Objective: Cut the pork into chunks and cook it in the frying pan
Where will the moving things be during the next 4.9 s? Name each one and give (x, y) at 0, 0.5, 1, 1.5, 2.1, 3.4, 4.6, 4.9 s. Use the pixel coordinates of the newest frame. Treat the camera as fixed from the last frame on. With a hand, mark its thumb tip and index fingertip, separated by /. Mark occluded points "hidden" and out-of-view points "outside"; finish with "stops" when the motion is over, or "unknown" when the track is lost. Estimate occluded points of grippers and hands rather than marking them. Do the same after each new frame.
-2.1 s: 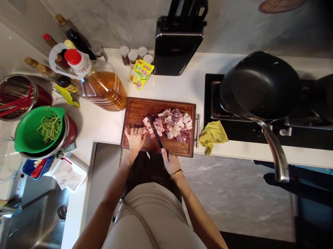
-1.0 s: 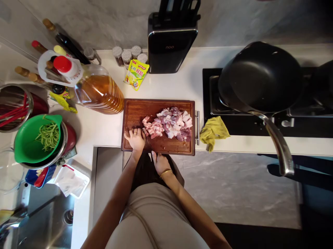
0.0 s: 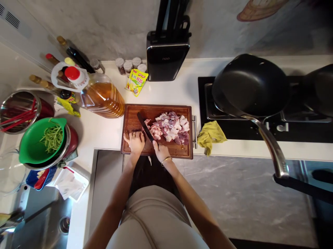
black cleaver: (146, 128) (164, 130) (165, 135) (165, 134) (164, 135) (142, 146) (143, 138) (143, 136)
piece of raw pork: (139, 134) (142, 142) (139, 145) (139, 145) (139, 145) (136, 139) (134, 136) (131, 137)
left hand: (142, 136)/(141, 133) (143, 131)/(144, 130) (148, 129)/(148, 127) (150, 137)/(150, 136) (149, 128)/(147, 127) (134, 138)/(133, 137) stops
right hand: (154, 141)/(154, 146) (172, 147)/(167, 156) (172, 153)/(169, 160) (172, 153)/(169, 161) (172, 153)/(170, 161) (149, 159)/(152, 161) unknown

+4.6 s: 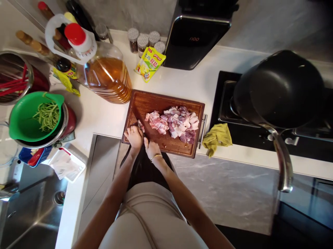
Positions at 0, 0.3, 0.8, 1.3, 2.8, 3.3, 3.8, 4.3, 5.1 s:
black cleaver: (148, 130) (148, 128) (167, 120) (158, 123) hidden (153, 124) (150, 132) (162, 142) (142, 139)
piece of raw pork: (139, 127) (136, 128) (134, 130) (135, 133) (135, 128) (135, 133) (134, 136) (132, 133) (130, 133)
left hand: (137, 128)/(138, 129) (137, 128)/(137, 128) (137, 128)/(137, 128) (133, 130)/(133, 128) (134, 131)/(135, 131) (134, 130)/(134, 131) (137, 136)/(131, 132) (136, 135)/(130, 132) (130, 131)/(130, 131)

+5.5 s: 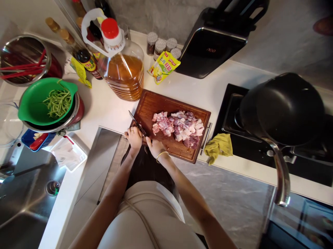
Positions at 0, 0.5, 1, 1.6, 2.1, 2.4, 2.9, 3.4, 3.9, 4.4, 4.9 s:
black cleaver: (138, 125) (137, 126) (142, 134) (158, 127) (157, 143) (160, 133) (150, 134) (149, 131) (149, 136) (153, 136) (161, 122)
piece of raw pork: (138, 130) (138, 129) (141, 132) (139, 133) (137, 129) (146, 131) (146, 130) (146, 130) (144, 129) (149, 132) (144, 131)
left hand: (138, 130)/(138, 131) (136, 131)/(137, 131) (137, 130)/(137, 131) (142, 136)/(136, 131) (139, 132)/(134, 130) (147, 134)/(144, 129) (142, 130)/(141, 129) stops
right hand: (147, 139)/(149, 144) (145, 141)/(149, 143) (149, 147)/(152, 149) (166, 144)/(162, 150) (165, 157)/(166, 160) (169, 147)/(168, 151) (157, 149)/(159, 145) (154, 146)/(155, 149) (155, 151)/(157, 155) (157, 149)/(158, 153) (171, 136)/(167, 145)

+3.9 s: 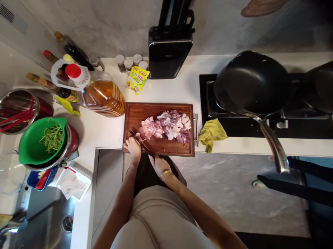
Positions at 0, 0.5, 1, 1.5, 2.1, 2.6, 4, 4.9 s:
black cleaver: (142, 144) (146, 142) (148, 128) (140, 138) (141, 136) (145, 143) (183, 143) (162, 151)
left hand: (134, 141)/(135, 140) (136, 139)/(135, 138) (134, 140)/(133, 137) (130, 144)/(131, 144) (132, 141)/(130, 139) (143, 132)/(140, 131) (146, 129)/(150, 125) (139, 143)/(137, 139)
right hand: (150, 157)/(155, 160) (152, 153)/(155, 157) (159, 138)/(160, 147) (151, 152)/(154, 153) (151, 147)/(153, 149) (149, 152)/(154, 150) (191, 165)/(187, 169) (171, 162)/(170, 163)

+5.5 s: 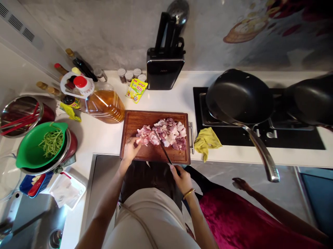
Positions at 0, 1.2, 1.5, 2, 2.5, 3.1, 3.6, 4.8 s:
black cleaver: (163, 149) (142, 150) (136, 145) (140, 153) (139, 150) (147, 137) (164, 138) (165, 154)
piece of raw pork: (140, 140) (132, 146) (132, 147) (135, 147) (135, 148) (132, 144) (137, 144) hidden
left hand: (140, 142)/(140, 139) (133, 147)/(133, 146) (133, 148)/(133, 149) (132, 149)/(133, 149) (132, 148)/(132, 149) (133, 143)/(132, 142) (138, 145)/(139, 142) (153, 134)/(152, 127)
right hand: (172, 166)/(170, 169) (152, 161)/(152, 161) (146, 157)/(146, 156) (148, 165)/(151, 169) (147, 163)/(150, 165) (157, 151)/(156, 157) (172, 155)/(173, 155) (177, 172)/(178, 168)

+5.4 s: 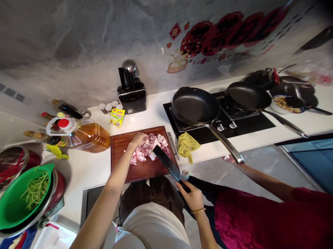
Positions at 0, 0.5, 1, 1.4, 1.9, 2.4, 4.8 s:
black cleaver: (168, 163) (167, 161) (170, 159) (176, 161) (180, 157) (182, 159) (166, 157)
right hand: (177, 184)/(178, 181) (176, 181)/(177, 179) (177, 179)/(177, 178) (180, 177)/(178, 179) (185, 178)/(183, 181) (188, 180)/(184, 182) (172, 181)/(170, 179)

